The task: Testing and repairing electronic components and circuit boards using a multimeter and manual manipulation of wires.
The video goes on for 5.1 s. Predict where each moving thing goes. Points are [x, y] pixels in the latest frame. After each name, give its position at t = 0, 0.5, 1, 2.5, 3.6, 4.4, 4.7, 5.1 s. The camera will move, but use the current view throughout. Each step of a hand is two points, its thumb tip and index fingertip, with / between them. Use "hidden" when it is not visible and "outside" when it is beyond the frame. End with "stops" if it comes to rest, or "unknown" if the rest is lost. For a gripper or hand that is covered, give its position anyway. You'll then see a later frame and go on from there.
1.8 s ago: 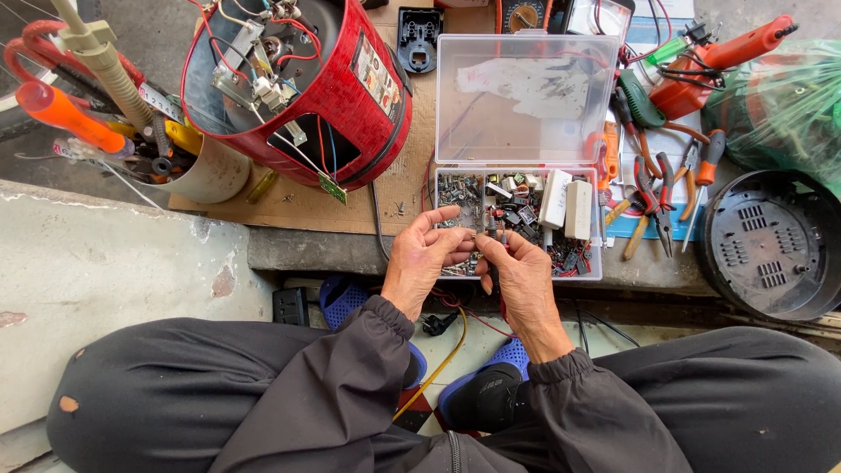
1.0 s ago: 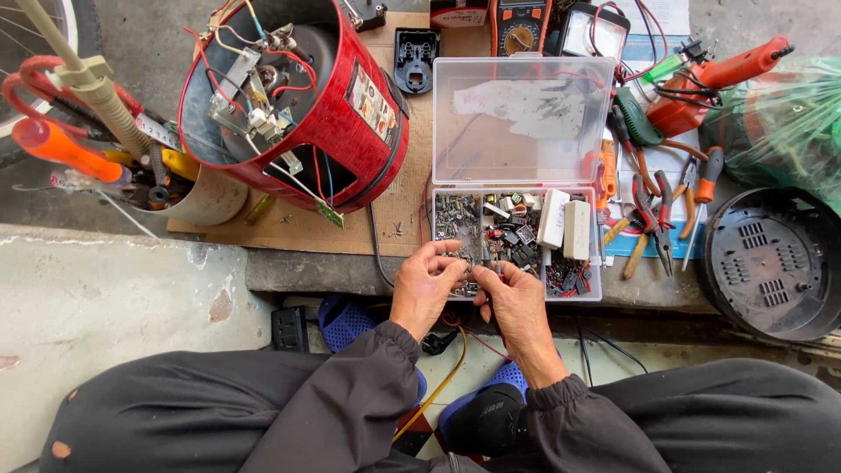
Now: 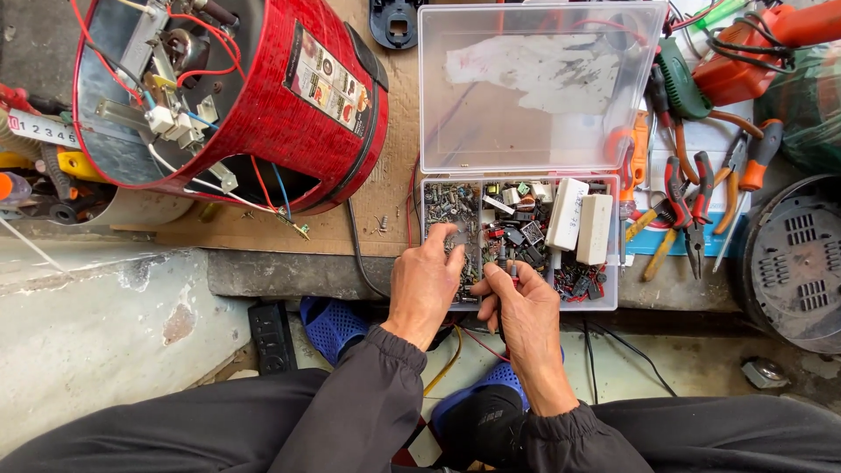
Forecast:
left hand: [456, 252]/[455, 233] [448, 272]/[438, 249] [456, 269]/[442, 232] [456, 263]/[436, 229] [440, 243]/[441, 226] [451, 242]/[441, 227] stops

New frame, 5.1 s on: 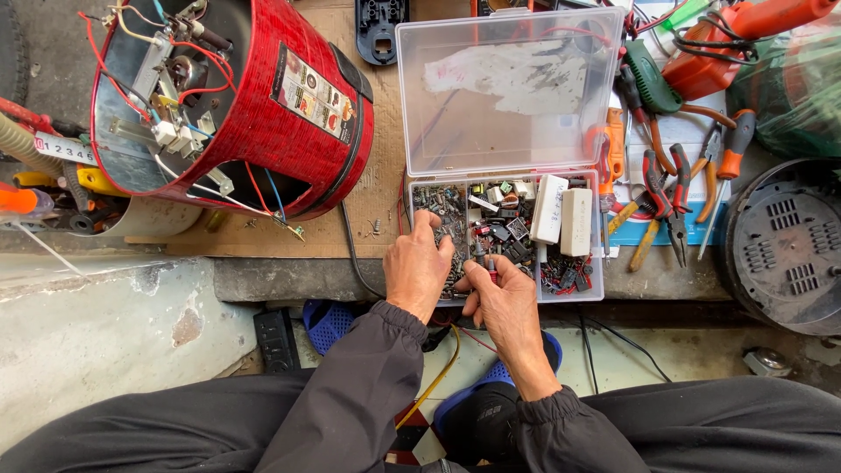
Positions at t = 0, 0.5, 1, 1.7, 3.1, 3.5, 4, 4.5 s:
left hand: [444, 241]/[434, 227] [447, 241]/[438, 231] [448, 244]/[443, 237] [450, 249]/[444, 251] [430, 242]/[437, 230] [437, 244]/[441, 228] [429, 252]/[431, 230] [424, 250]/[436, 242]

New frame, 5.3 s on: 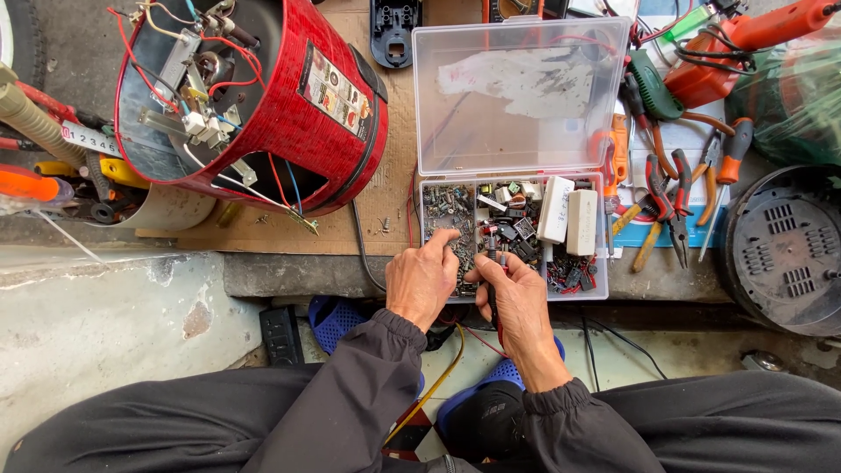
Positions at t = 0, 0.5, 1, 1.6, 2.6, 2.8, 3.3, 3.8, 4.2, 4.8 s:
red and black multimeter probes: [497, 261] [497, 262] [497, 262] [498, 262] [494, 262] [493, 262] [499, 259] [505, 265] [507, 285] [513, 298]
tiny electronic component: hidden hidden hidden hidden hidden [448, 229] [442, 247] [471, 266] [468, 282] [469, 290]
left hand: [444, 250]/[455, 236] [446, 266]/[448, 247] [449, 260]/[453, 241] [448, 250]/[448, 241] [447, 238]/[445, 226] [448, 239]/[445, 228] [462, 249]/[457, 247] [465, 274]/[459, 264] [457, 287]/[457, 276] [454, 294]/[458, 282]
right hand: [482, 260]/[479, 260] [483, 260]/[481, 260] [483, 259]/[480, 259] [483, 258]/[481, 259] [479, 259]/[478, 260] [480, 260]/[477, 260] [488, 255]/[485, 254] [483, 268]/[483, 255] [480, 291]/[483, 271] [484, 303]/[486, 286]

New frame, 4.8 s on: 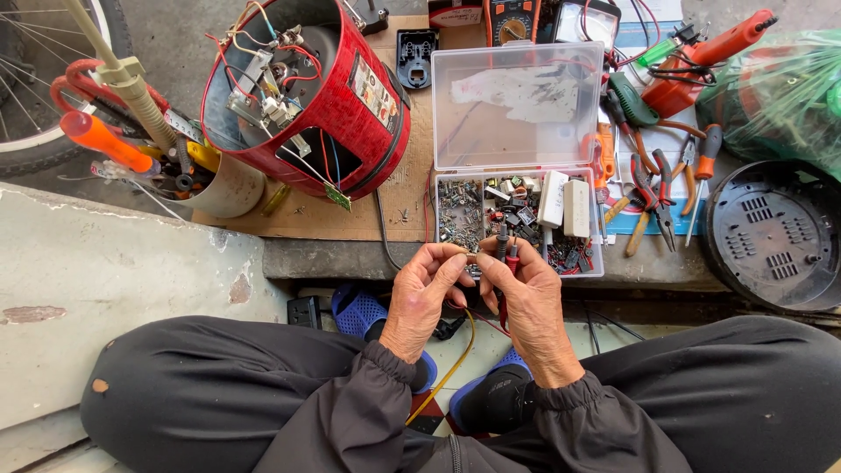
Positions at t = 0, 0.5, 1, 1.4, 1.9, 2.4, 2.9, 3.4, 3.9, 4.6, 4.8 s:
red and black multimeter probes: [507, 255] [507, 256] [508, 256] [507, 255] [500, 260] [491, 258] stops
tiny electronic component: [472, 255] [472, 256] [473, 256] [473, 255] [463, 259] [404, 213] [402, 219] hidden hidden hidden hidden
left hand: [459, 261]/[462, 255] [459, 261]/[463, 255] [461, 262]/[464, 256] [463, 262]/[465, 254] [458, 251]/[459, 251] [407, 220]/[407, 225] [405, 223]/[406, 230] [448, 236]/[445, 219] [453, 243]/[452, 226] [462, 250]/[459, 217] [461, 248]/[462, 225]
right hand: [483, 260]/[485, 248] [484, 259]/[486, 247] [484, 260]/[488, 249] [485, 259]/[488, 249] [481, 262]/[484, 252] [475, 253]/[474, 249] [469, 255]/[469, 250] stops

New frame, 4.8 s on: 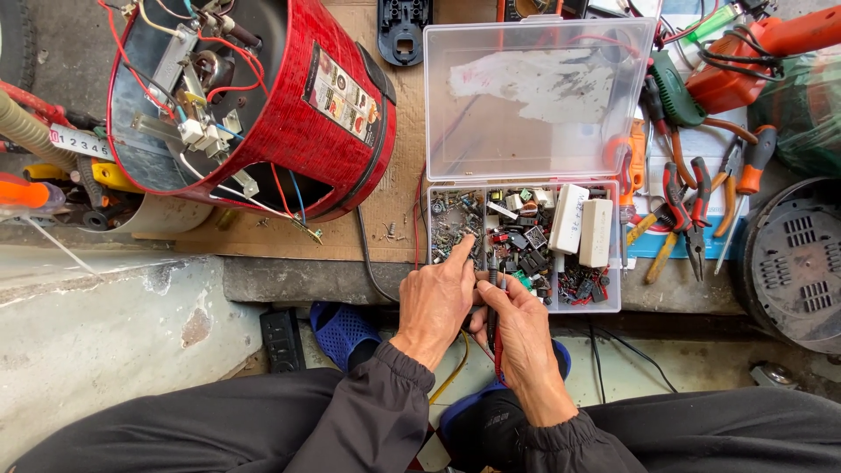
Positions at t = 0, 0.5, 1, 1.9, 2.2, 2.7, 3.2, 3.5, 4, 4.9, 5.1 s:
left hand: [466, 268]/[467, 238] [453, 261]/[447, 247] [454, 261]/[437, 234] [455, 263]/[440, 233] [455, 265]/[443, 234] [456, 264]/[444, 234] [454, 250]/[436, 216] [454, 247]/[433, 214] [459, 255]/[447, 226] [443, 234]/[445, 220] [437, 221]/[437, 221]

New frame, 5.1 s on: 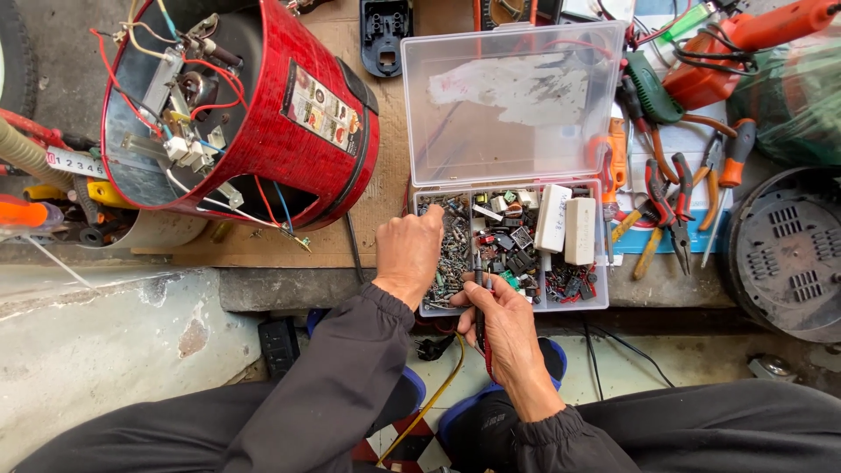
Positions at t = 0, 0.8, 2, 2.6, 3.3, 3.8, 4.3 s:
red and black multimeter probes: [482, 285] [494, 281] [509, 312] [512, 310] [515, 313] stops
tiny electronic component: hidden [446, 232] [469, 301] [468, 308] stops
left hand: [429, 225]/[429, 225] [445, 239]/[445, 237] [460, 304]/[458, 295] [458, 314]/[457, 300] [456, 313]/[454, 298] [454, 314]/[457, 304] [456, 315]/[459, 305]
right hand: [472, 285]/[465, 278] [482, 279]/[477, 270] [478, 316]/[484, 292] [484, 320]/[488, 299] stops

